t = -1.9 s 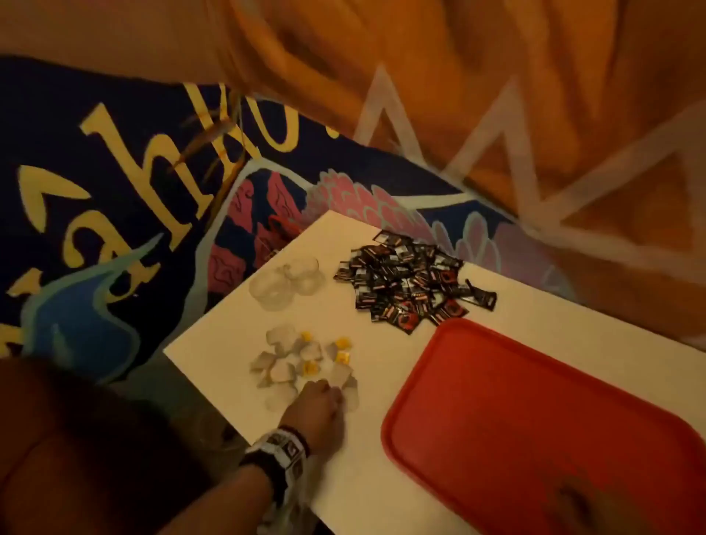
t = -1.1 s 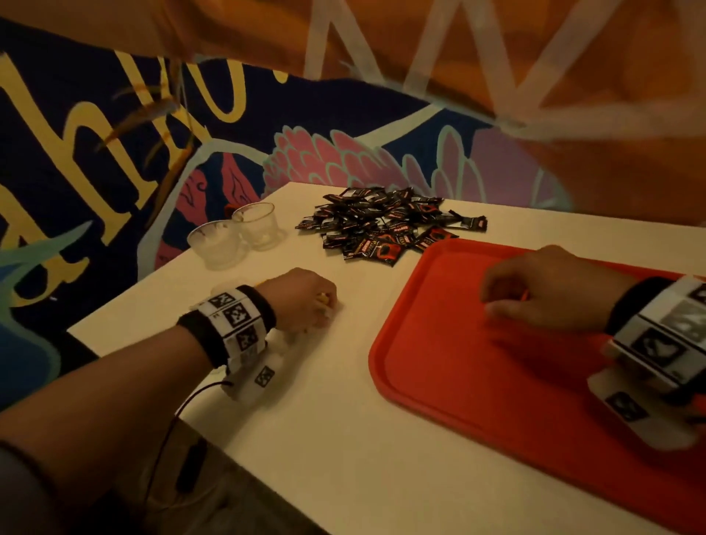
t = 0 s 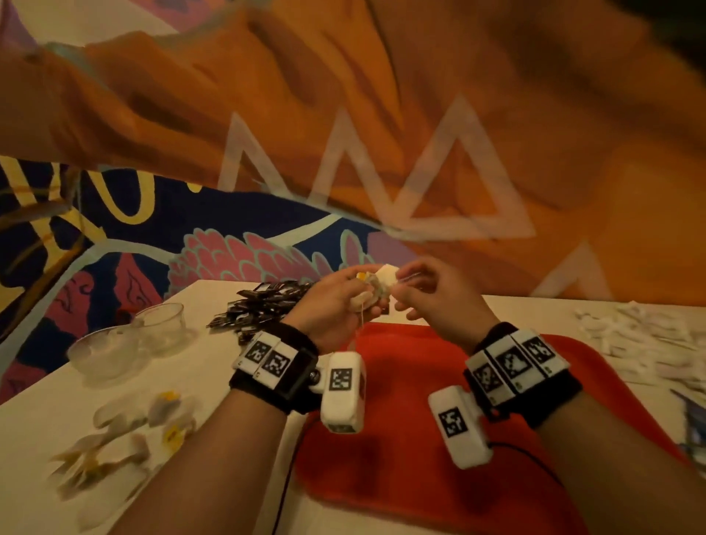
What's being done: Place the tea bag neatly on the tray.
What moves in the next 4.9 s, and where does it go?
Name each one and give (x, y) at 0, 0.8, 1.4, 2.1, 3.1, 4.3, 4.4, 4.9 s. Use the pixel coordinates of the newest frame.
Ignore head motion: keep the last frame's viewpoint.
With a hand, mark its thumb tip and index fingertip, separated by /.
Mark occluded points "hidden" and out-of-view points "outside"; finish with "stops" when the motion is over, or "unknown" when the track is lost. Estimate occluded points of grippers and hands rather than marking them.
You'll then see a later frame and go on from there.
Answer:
white tea bag with yellow tag: hidden (453, 351) (483, 331) (476, 306) (425, 244) (460, 278) (457, 277) (416, 255)
small bunch of tea bags: (370, 290) (404, 276) (382, 279) (423, 320) (402, 275) (427, 287) (425, 285) (405, 284)
left hand: (370, 283)/(386, 270) (420, 236)/(416, 254) (372, 247)/(394, 256) (453, 288)/(448, 297) (416, 235)/(422, 233) (462, 278)/(458, 264) (459, 279)/(458, 261) (409, 256)/(406, 243)
right hand: (391, 286)/(396, 276) (428, 308)/(425, 318) (460, 291)/(455, 302) (478, 276)/(470, 268) (452, 300)/(438, 291) (465, 281)/(475, 276) (466, 285)/(472, 276) (454, 315)/(452, 308)

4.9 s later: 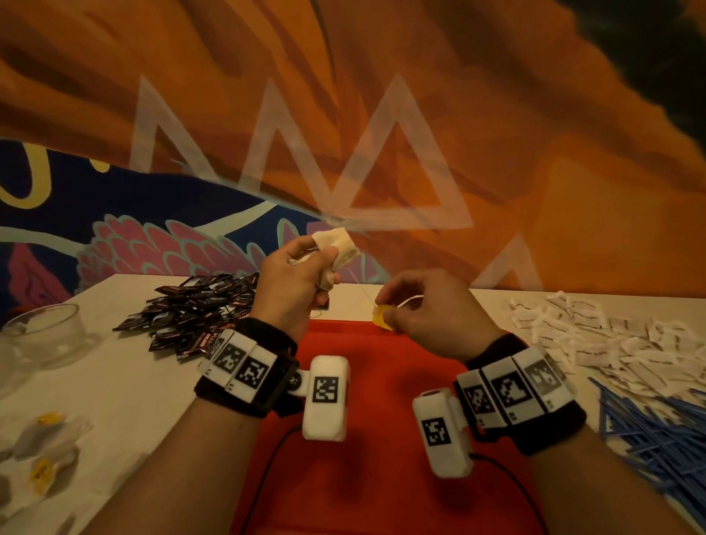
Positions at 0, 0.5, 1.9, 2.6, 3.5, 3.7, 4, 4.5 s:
white tea bag with yellow tag: (336, 247) (386, 272) (312, 325) (302, 331) stops
white tea bag with yellow tag: hidden hidden hidden hidden (323, 259) (322, 251) (340, 251) (316, 263)
small bunch of tea bags: (327, 279) (350, 283) (229, 252) (242, 264) (269, 258) (275, 257) (284, 255) (286, 255)
left hand: (331, 249)/(329, 234) (383, 271)/(389, 252) (225, 213)/(223, 220) (234, 230)/(240, 238) (330, 243)/(342, 249) (331, 251)/(337, 241) (317, 228)/(315, 246) (321, 247)/(331, 249)
right hand: (378, 313)/(375, 306) (396, 269)/(407, 265) (303, 325)/(319, 325) (292, 298)/(296, 298) (350, 255)/(350, 259) (339, 262)/(347, 252) (342, 256)/(353, 255) (331, 259)/(341, 254)

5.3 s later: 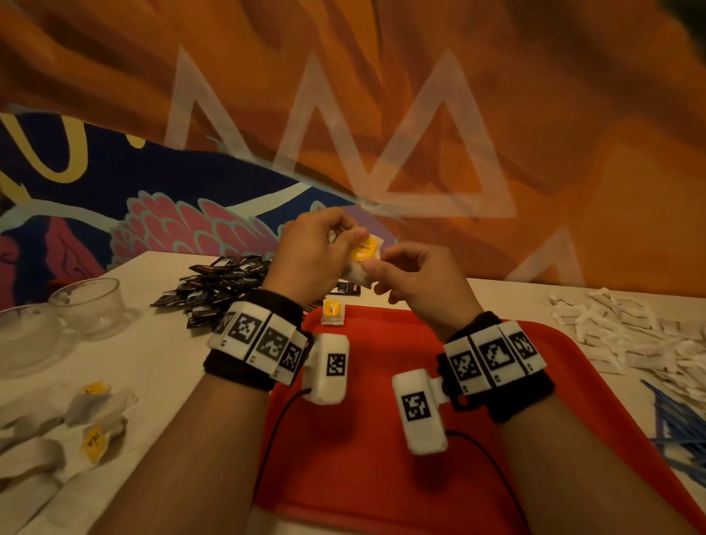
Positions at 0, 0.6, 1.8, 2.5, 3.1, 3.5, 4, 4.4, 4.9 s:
white tea bag with yellow tag: (364, 255) (350, 308) (352, 344) stops
white tea bag: hidden hidden hidden (340, 322) (363, 309) (342, 314) (332, 340) (328, 342) (325, 349)
small bunch of tea bags: (290, 222) (256, 210) hidden (336, 337) hidden hidden hidden hidden hidden
left hand: (362, 225)/(363, 235) (281, 189)/(289, 202) (325, 270)/(333, 283) (317, 260)/(364, 288) (367, 314)/(369, 291) (334, 292)/(339, 291) (298, 285)/(302, 297) (294, 288)/(298, 297) (244, 265)/(299, 289)
right hand: (365, 262)/(369, 267) (352, 313)/(361, 317) (382, 402)/(400, 362) (345, 319)/(348, 316) (371, 312)/(367, 309) (342, 314)/(346, 313) (334, 341)/(342, 337) (327, 343)/(351, 336) (313, 312)/(326, 311)

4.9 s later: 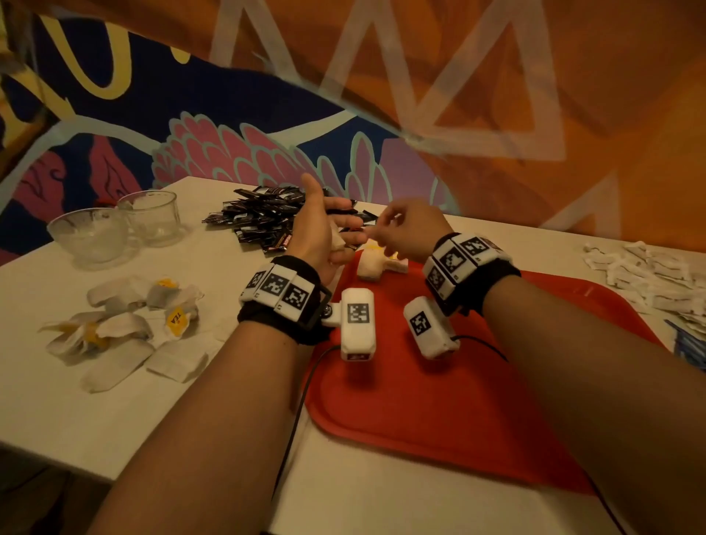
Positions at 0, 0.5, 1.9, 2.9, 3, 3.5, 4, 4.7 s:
white tea bag: (336, 237) (372, 232) (378, 226) (398, 270) stops
bunch of tea bags: (149, 328) (149, 328) (149, 328) (149, 328) (149, 328) (149, 328) (183, 322) (228, 315)
left hand: (307, 174)/(353, 206) (357, 179)/(387, 209) (370, 207)/(376, 207) (347, 205)/(351, 203) (347, 206)/(350, 203) (350, 217)/(348, 216) (207, 368)/(203, 305) (234, 320)/(244, 307)
right hand: (364, 230)/(376, 231) (373, 233)/(375, 228) (379, 236)/(381, 238) (413, 270)/(417, 276) (415, 266)/(416, 276) (383, 254)/(395, 257) (344, 266)/(358, 263) (355, 268)/(363, 262)

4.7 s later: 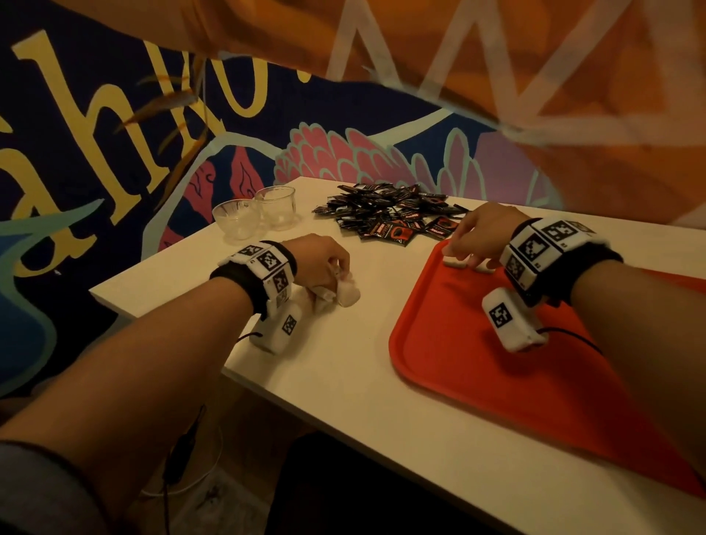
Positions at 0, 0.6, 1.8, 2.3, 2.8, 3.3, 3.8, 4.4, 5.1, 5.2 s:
white tea bag: hidden hidden (462, 235) (461, 224) (498, 221) (515, 214) (491, 215) (463, 246) (456, 256) (456, 256)
bunch of tea bags: (331, 283) (326, 237) (439, 176) (447, 176) (451, 210) (420, 220) (446, 227) (424, 218) (423, 228) (424, 227)
left hand: (335, 288)/(344, 278) (341, 227)/(345, 221) (453, 163)/(458, 152) (458, 158)/(460, 147) (474, 198)/(464, 187) (426, 177)/(429, 189) (485, 207)/(480, 209) (442, 198)/(443, 207) stops
right hand: (442, 250)/(451, 246) (427, 249)/(432, 245) (453, 187)/(453, 160) (472, 216)/(474, 215) (511, 208)/(507, 204) (526, 200)/(522, 196) (494, 193)/(493, 197) (464, 250)/(470, 259) (448, 263)/(474, 258) (454, 255)/(476, 247)

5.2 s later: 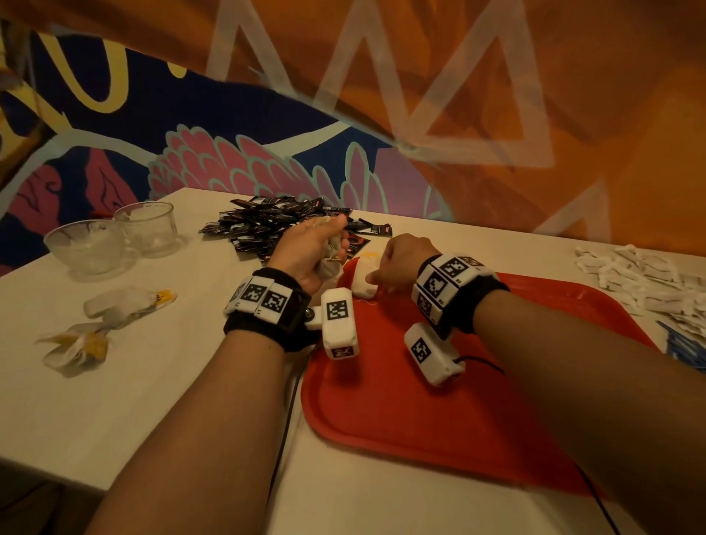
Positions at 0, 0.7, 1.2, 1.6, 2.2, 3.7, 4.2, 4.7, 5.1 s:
white tea bag: hidden (333, 244) (356, 231) (372, 220) (372, 235) (391, 282) stops
white tea bag: hidden hidden hidden hidden hidden hidden hidden (357, 231) (383, 228)
bunch of tea bags: (330, 252) (315, 230) (314, 235) (342, 225) (339, 224) (325, 224) (340, 245) (348, 252) (350, 253)
left hand: (344, 220)/(344, 222) (316, 203)/(317, 206) (312, 195)/(318, 209) (376, 233)/(371, 224) (368, 221)/(372, 226) (350, 220)/(353, 224) (346, 200)/(358, 228) (343, 191)/(377, 226) (365, 213)/(375, 230)
right hand: (363, 277)/(384, 266) (344, 251)/(349, 233) (373, 230)/(364, 217) (383, 222)/(370, 214) (375, 230)/(374, 219) (393, 289)/(404, 298) (379, 242)/(385, 239) (351, 225)/(356, 224) (389, 225)/(384, 213)

